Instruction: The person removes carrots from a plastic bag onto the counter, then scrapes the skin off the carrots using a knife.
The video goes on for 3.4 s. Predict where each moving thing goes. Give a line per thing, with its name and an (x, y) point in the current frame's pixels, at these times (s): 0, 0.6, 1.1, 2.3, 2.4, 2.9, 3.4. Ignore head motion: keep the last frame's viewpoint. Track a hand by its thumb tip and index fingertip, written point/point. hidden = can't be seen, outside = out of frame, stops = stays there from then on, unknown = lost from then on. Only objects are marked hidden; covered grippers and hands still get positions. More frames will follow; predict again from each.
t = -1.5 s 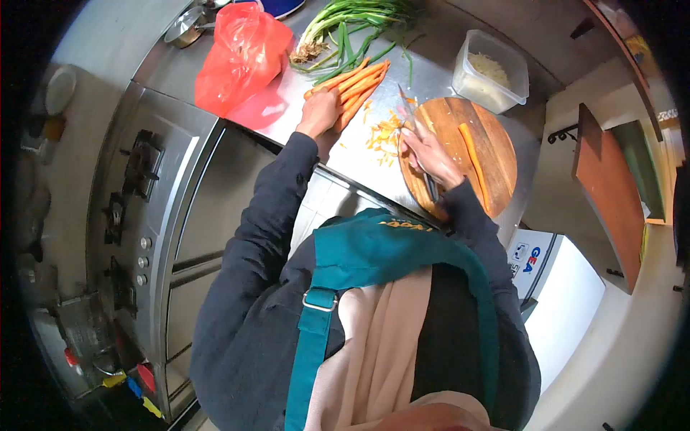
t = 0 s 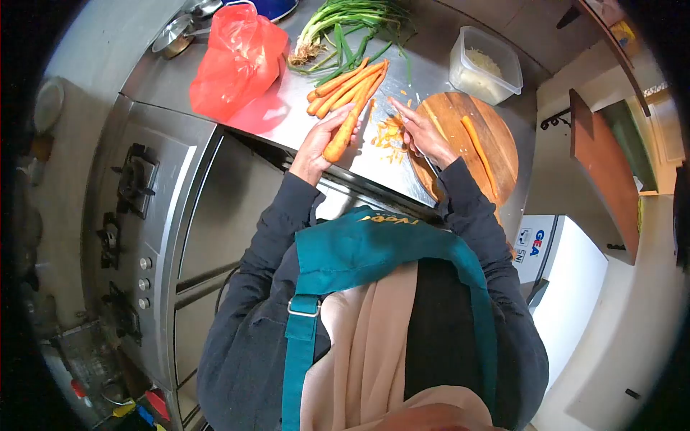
kitchen knife: (412, 131) (379, 125) (378, 120) (396, 106) (399, 100) (397, 100) (382, 115)
long carrot with a thick end: (349, 123) (365, 115) (365, 120) (374, 126) (375, 129) (373, 137) (372, 140)
left hand: (344, 112)/(354, 105) (357, 99)/(367, 101) (356, 102)/(370, 96) (367, 103)/(379, 108) (370, 108)/(382, 112) (371, 116)/(382, 114) (368, 114)/(385, 121)
right hand: (402, 119)/(392, 100) (392, 141)/(381, 118) (390, 135)/(379, 108) (397, 116)/(405, 81) (404, 108)/(409, 79) (400, 112)/(408, 81) (392, 121)/(405, 87)

